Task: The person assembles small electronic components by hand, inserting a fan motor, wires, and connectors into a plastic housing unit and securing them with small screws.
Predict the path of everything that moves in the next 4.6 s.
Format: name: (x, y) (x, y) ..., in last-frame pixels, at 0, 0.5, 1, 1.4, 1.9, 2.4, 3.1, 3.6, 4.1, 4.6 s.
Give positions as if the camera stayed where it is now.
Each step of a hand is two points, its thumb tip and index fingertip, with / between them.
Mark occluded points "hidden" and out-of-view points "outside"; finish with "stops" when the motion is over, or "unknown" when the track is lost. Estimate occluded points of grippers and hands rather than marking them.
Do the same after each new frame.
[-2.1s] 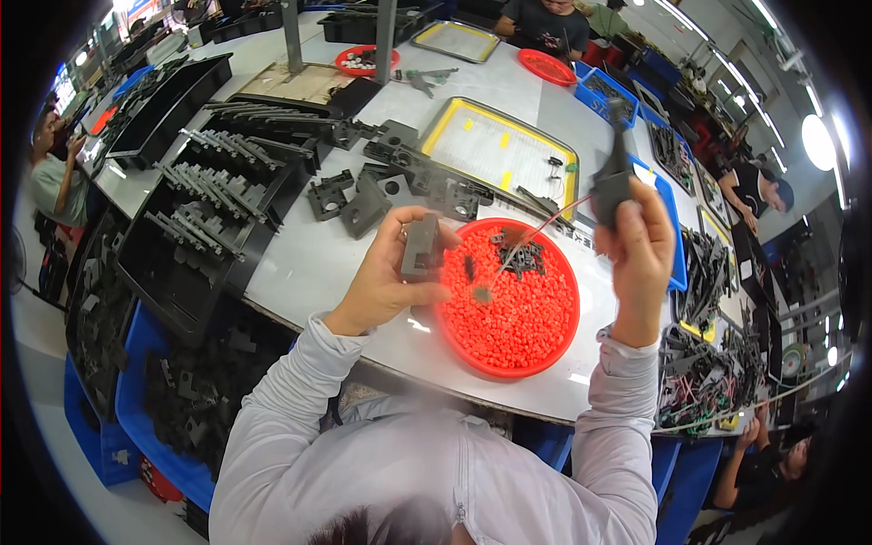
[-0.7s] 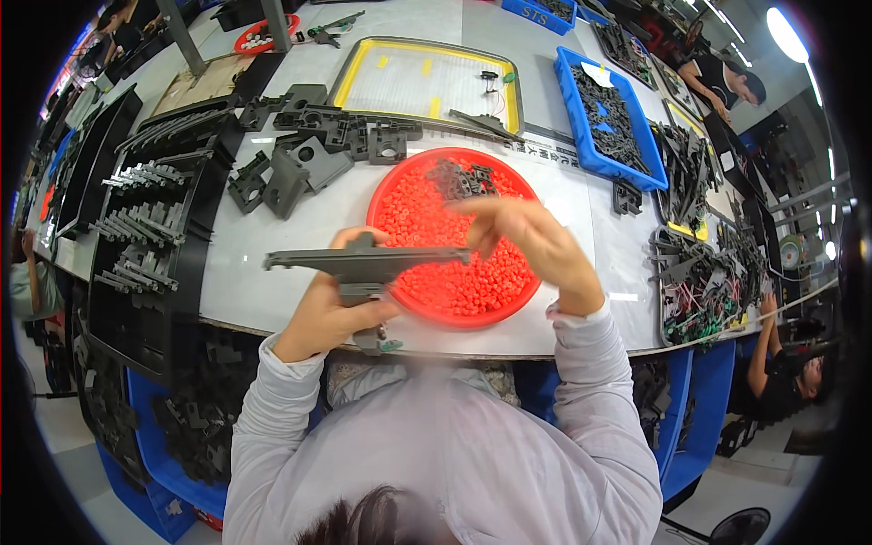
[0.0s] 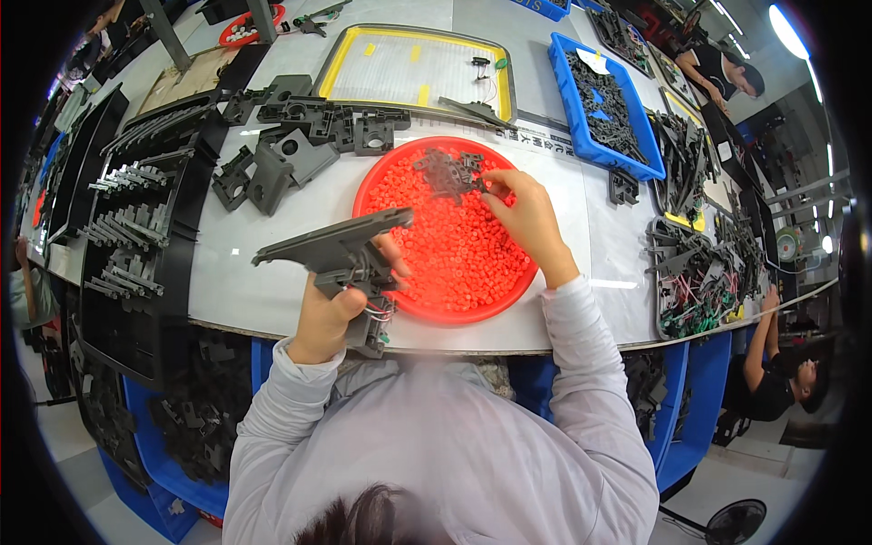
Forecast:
gray plastic housing block: (357, 282) (397, 269) (398, 271) (401, 273) (401, 274) (400, 274) (402, 277) (399, 274) (399, 278) (387, 280)
long gray plastic piece with wires: (335, 244) (400, 235) (402, 240) (407, 242) (406, 243) (406, 244) (407, 246) (404, 243) (405, 247) (393, 249)
left hand: (358, 296)/(380, 225) (421, 280)/(423, 241) (423, 282)/(418, 228) (428, 283)/(422, 232) (428, 285)/(421, 233) (429, 284)/(423, 234) (429, 289)/(422, 234) (425, 284)/(421, 232) (428, 290)/(422, 233) (413, 292)/(415, 238)
right hand: (487, 200)/(487, 184) (460, 273)/(449, 264) (470, 221)/(471, 210) (462, 260)/(461, 243) (455, 272)/(445, 258) (479, 272)/(475, 260) (452, 269)/(450, 258) (452, 272)/(451, 254) (453, 275)/(444, 260) (452, 285)/(447, 271)

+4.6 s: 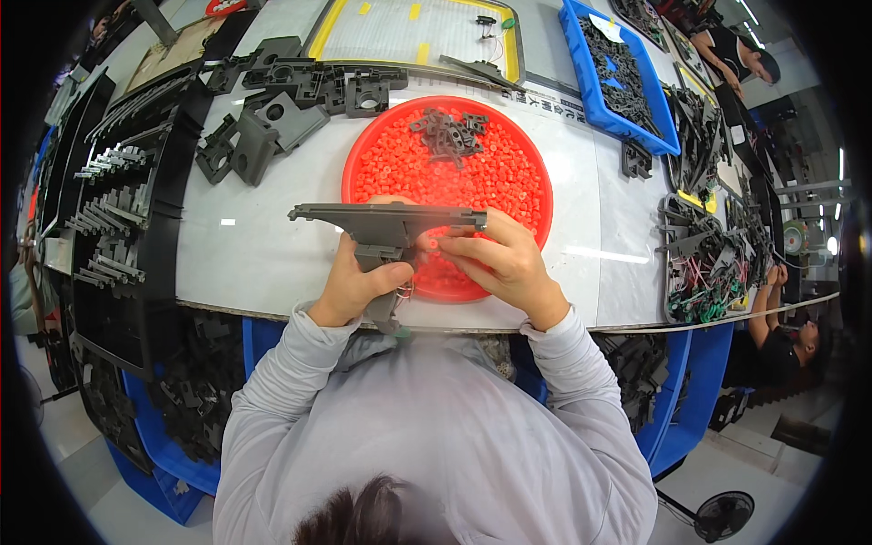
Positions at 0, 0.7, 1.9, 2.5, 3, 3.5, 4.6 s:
gray plastic housing block: (380, 256) (347, 278) (339, 245) (307, 257) (308, 261) (333, 247) (337, 248)
long gray plastic piece with wires: (386, 221) (340, 310) (320, 261) (302, 280) (309, 286) (315, 275) (313, 280)
left hand: (409, 270)/(411, 208) (360, 379)/(369, 216) (323, 320)/(347, 204) (318, 334)/(322, 220) (328, 338)/(323, 214) (355, 277)/(328, 185) (364, 261)/(341, 181)
right hand: (452, 259)/(447, 245) (425, 309)/(417, 293) (400, 309)/(398, 264) (375, 349)/(368, 327) (415, 334)/(394, 310) (404, 300)/(401, 279) (394, 283)/(393, 266)

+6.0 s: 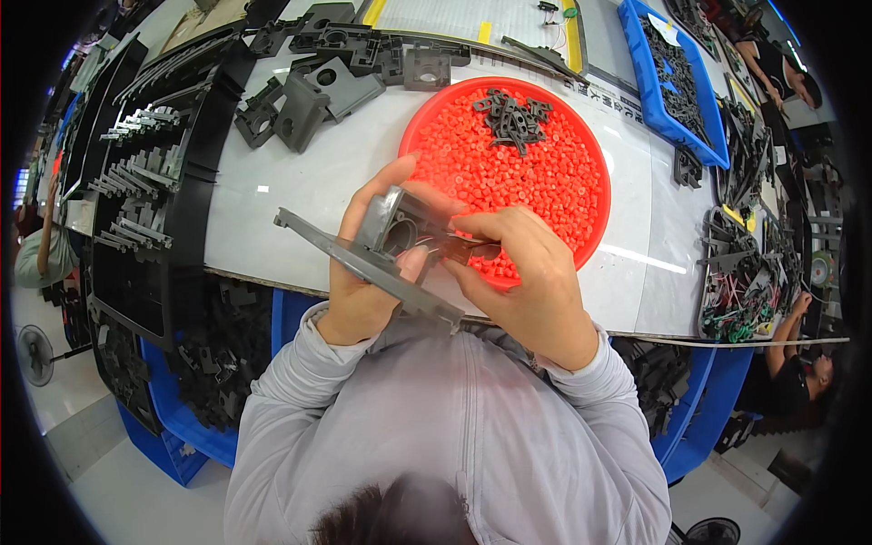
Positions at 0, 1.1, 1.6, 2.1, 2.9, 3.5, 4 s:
gray plastic housing block: (399, 229) (392, 255) (393, 255) (395, 255) (395, 253) (394, 245) hidden
long gray plastic piece with wires: (371, 270) (347, 307) (349, 305) (349, 309) (334, 300) (345, 295) hidden
left hand: (427, 248)/(407, 157) (417, 271)/(384, 178) (418, 274)/(388, 184) (423, 269)/(396, 191) (419, 275)/(405, 188) (415, 260)/(394, 174) unknown
right hand: (456, 269)/(461, 238) (447, 265)/(458, 247) (442, 276)/(457, 248) (453, 276)/(467, 252) (491, 276)/(469, 273) (458, 272)/(476, 246) (459, 272)/(472, 243)

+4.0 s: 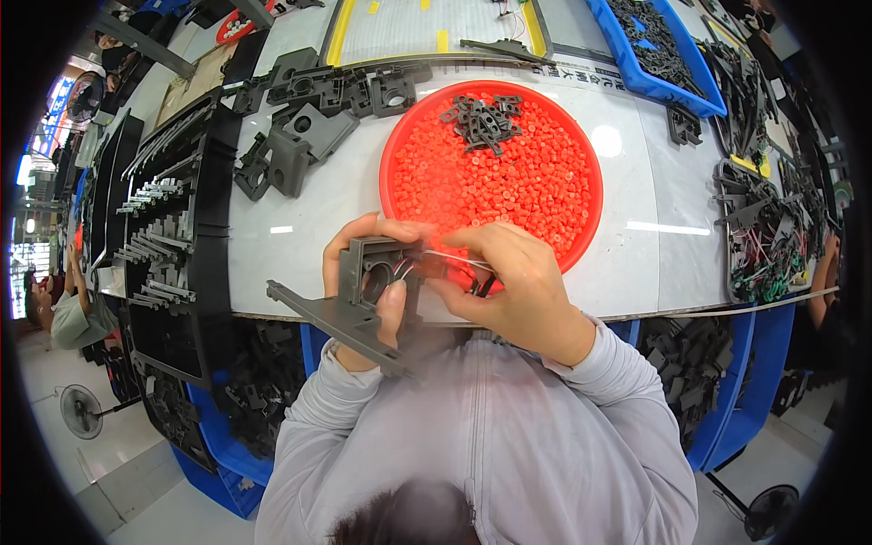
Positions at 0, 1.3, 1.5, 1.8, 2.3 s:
right hand: (446, 284)/(450, 255) (456, 289)/(451, 264) (453, 291)/(448, 266) (450, 293)/(447, 266) (444, 329)/(425, 309)

